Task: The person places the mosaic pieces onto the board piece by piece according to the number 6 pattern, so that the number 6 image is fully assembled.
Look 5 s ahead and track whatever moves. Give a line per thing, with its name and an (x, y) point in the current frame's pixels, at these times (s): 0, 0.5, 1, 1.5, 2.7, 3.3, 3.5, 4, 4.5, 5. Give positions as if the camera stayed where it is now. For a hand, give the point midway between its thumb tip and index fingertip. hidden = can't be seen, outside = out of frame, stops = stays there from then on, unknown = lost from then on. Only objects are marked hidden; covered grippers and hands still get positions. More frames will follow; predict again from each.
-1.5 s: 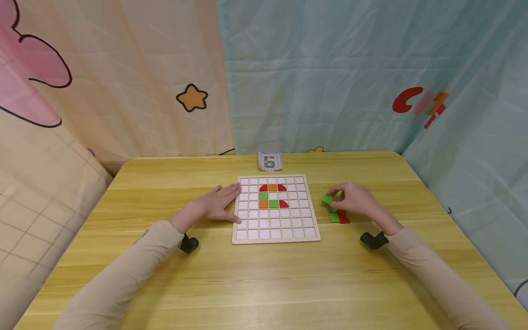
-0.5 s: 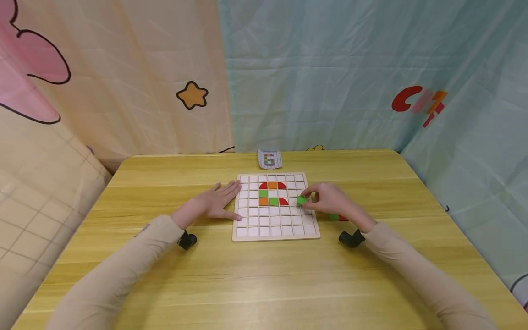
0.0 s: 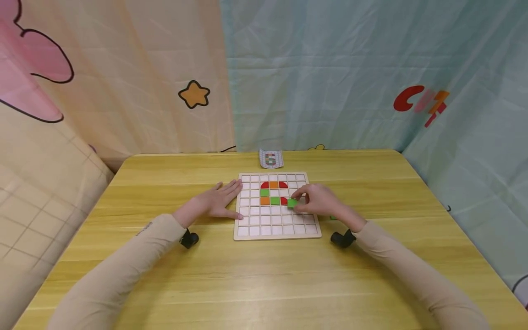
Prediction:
right hand: (291, 206) (286, 210) (285, 212) (285, 212) (315, 201) (339, 203) (343, 206) (341, 215) (342, 220) (340, 227)

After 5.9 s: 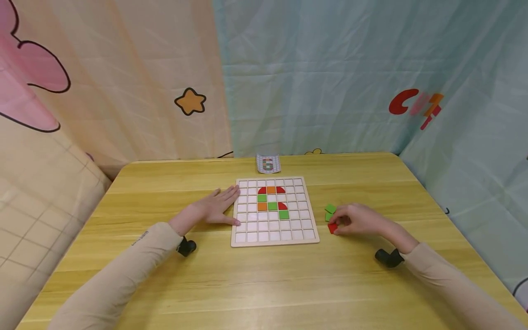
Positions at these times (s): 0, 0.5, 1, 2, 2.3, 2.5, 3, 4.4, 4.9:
red quarter-circle tile: (332, 227) (329, 224) (320, 218) (291, 219) (287, 221) stops
right hand: (331, 231) (327, 228) (315, 223) (288, 223) (284, 224) (282, 224) (281, 226) (281, 226) (284, 223)

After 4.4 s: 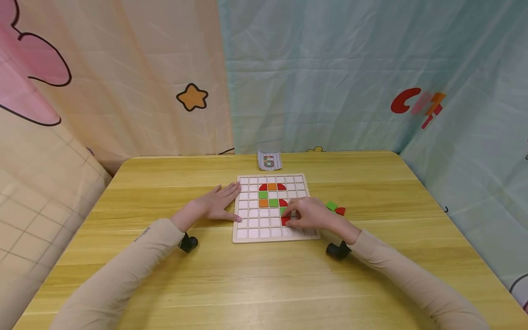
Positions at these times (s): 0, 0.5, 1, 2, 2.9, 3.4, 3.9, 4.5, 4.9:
right hand: (282, 223) (285, 220) (307, 211) (335, 209) (332, 206) (329, 205) (324, 204) stops

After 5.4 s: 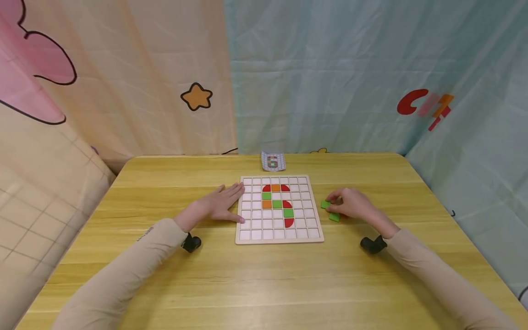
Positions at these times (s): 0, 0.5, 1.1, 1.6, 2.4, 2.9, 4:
green square tile: (325, 204) (324, 203) (316, 201) (304, 203) (286, 211) (280, 217) (279, 222)
right hand: (325, 206) (324, 205) (315, 204) (303, 207) (284, 214) (279, 220) (276, 226)

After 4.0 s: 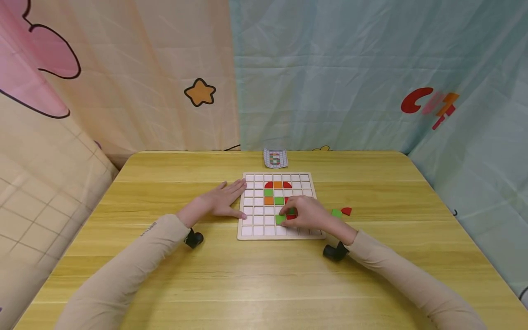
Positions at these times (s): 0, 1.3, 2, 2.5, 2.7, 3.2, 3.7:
red quarter-circle tile: (346, 211) (346, 211) (346, 211) (346, 210) (346, 209) (340, 203) (340, 201)
right hand: (278, 223) (314, 204) (344, 203) (348, 211) (348, 210) (342, 203) (339, 204)

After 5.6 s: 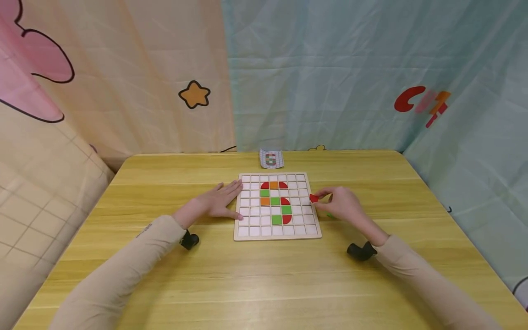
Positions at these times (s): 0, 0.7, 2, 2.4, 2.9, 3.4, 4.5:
red quarter-circle tile: (314, 198) (292, 202) (268, 215) (266, 217) stops
right hand: (312, 202) (291, 206) (267, 220) (264, 223) (264, 222) (265, 221) (268, 219)

